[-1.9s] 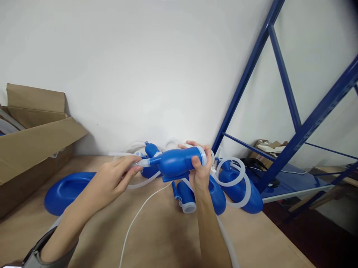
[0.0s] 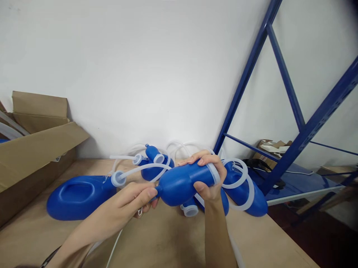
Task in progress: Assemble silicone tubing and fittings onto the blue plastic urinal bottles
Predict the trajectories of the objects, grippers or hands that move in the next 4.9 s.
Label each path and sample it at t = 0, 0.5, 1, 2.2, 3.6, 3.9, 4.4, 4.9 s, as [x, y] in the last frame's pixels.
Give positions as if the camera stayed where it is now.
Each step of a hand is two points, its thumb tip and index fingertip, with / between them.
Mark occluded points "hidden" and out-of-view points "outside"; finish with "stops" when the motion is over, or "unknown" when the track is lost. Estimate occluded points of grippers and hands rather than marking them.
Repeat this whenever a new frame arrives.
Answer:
small blue urinal receiver cup: [185, 184] [185, 185] [183, 176] [185, 171] [187, 172] [188, 172] [181, 173] [178, 177]
translucent silicone tube: [95, 246] [76, 236] hidden [57, 214] [59, 216] [56, 214] [54, 217] [58, 220]
left hand: [158, 188]/[155, 207] [164, 198]/[164, 199] [159, 192]/[162, 182] [153, 171]/[144, 189] [153, 168]/[156, 178] [156, 169]/[156, 183] [155, 171]/[139, 185] [154, 173]/[137, 186]
right hand: [192, 182]/[197, 166] [194, 183]/[199, 170] [193, 176]/[199, 164] [192, 172]/[203, 164] [192, 174]/[205, 166] [195, 174]/[207, 168] [184, 182]/[199, 174] [182, 190]/[193, 184]

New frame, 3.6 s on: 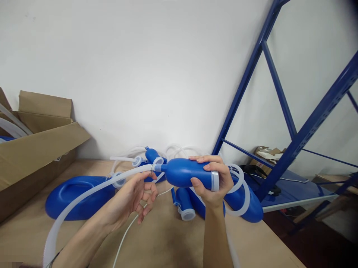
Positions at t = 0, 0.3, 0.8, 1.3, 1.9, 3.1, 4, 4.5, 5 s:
small blue urinal receiver cup: [186, 173] [187, 173] [181, 174] [178, 178] [179, 178] [198, 162] [192, 155] [185, 157] [175, 159]
large blue urinal bottle: [78, 197] [78, 197] [78, 197] [78, 197] [78, 197] [78, 197] [78, 197] [78, 197] [85, 205]
translucent silicone tube: [66, 211] [65, 209] [63, 211] [66, 215] [59, 217] [59, 207] [120, 206] [111, 206] [109, 217]
left hand: [154, 169]/[157, 180] [157, 170]/[156, 184] [156, 172]/[140, 185] [155, 174]/[138, 186] [157, 176]/[140, 188] [145, 169]/[149, 194] [118, 162]/[102, 144] [116, 168]/[116, 160] [118, 182]/[117, 169]
right hand: [191, 176]/[203, 169] [193, 176]/[205, 171] [184, 183]/[197, 176] [181, 190]/[192, 184] [183, 185]/[195, 181] [207, 162]/[220, 161] [206, 151]/[212, 155] [201, 151]/[203, 153] [187, 152]/[192, 152]

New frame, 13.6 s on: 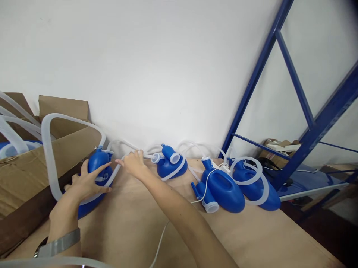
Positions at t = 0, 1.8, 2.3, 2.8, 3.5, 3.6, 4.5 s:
small blue urinal receiver cup: [169, 153] [175, 167] [175, 167] [175, 167] [177, 169] stops
translucent silicone tube: [119, 167] [152, 243] [150, 244] [150, 245] [152, 254] [152, 255] outside
translucent white cap: [175, 158] [188, 168] stops
right hand: [116, 160]/[126, 161] [180, 172]/[178, 161] [183, 177]/[186, 154] [183, 175]/[180, 161] [182, 178]/[181, 162] [182, 178]/[181, 163] [182, 177]/[183, 165]

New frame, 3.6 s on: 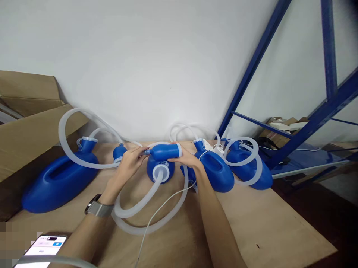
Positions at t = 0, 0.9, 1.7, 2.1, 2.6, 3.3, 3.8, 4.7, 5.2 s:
small blue urinal receiver cup: [165, 152] [164, 154] [165, 152] [165, 151] [165, 141] [177, 131] [176, 133] [172, 135] [145, 145]
translucent silicone tube: [134, 230] [137, 244] [146, 247] [138, 235] [140, 247] [114, 248] [117, 243] [125, 239] [124, 252]
translucent white cap: [180, 150] [180, 149] [180, 149] [180, 149] [173, 130] [192, 113] [185, 112] [183, 114] [154, 126]
left hand: [147, 152]/[149, 148] [148, 161]/[146, 153] [148, 159]/[144, 163] [146, 159]/[144, 150] [160, 160]/[156, 147] [156, 156]/[145, 151] [155, 156]/[152, 163] [159, 160]/[156, 141] [150, 150]/[143, 132]
right hand: [168, 160]/[169, 145] [168, 160]/[170, 147] [168, 158]/[168, 145] [168, 159]/[171, 143] [174, 141]/[176, 130] [175, 135]/[187, 125] [170, 135]/[191, 130] [176, 131]/[183, 129] [162, 140]/[160, 142]

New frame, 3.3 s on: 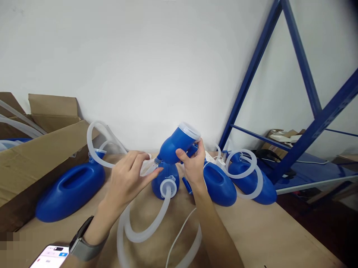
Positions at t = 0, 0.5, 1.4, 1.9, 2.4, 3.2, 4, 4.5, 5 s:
small blue urinal receiver cup: [178, 144] [177, 146] [175, 148] [149, 157] [153, 160] [138, 159] [146, 173] [147, 173] [151, 169]
translucent silicone tube: [122, 249] [123, 249] [131, 242] [130, 254] stops
translucent white cap: [190, 130] [184, 129] [183, 130] [158, 140] [163, 146] [154, 180] [142, 221] stops
left hand: [159, 167]/[150, 162] [158, 167]/[155, 173] [162, 171]/[159, 154] [155, 161]/[148, 145] [159, 166]/[152, 148] [142, 169]/[142, 147] [148, 184]/[156, 157] [148, 184]/[158, 159] [151, 178]/[156, 152]
right hand: [175, 148]/[186, 140] [171, 148]/[190, 144] [176, 145]/[183, 142] [164, 153]/[163, 154] [171, 150]/[174, 158] [166, 175]/[156, 156] [158, 171]/[169, 182] [160, 166]/[172, 177] [166, 154]/[170, 167]

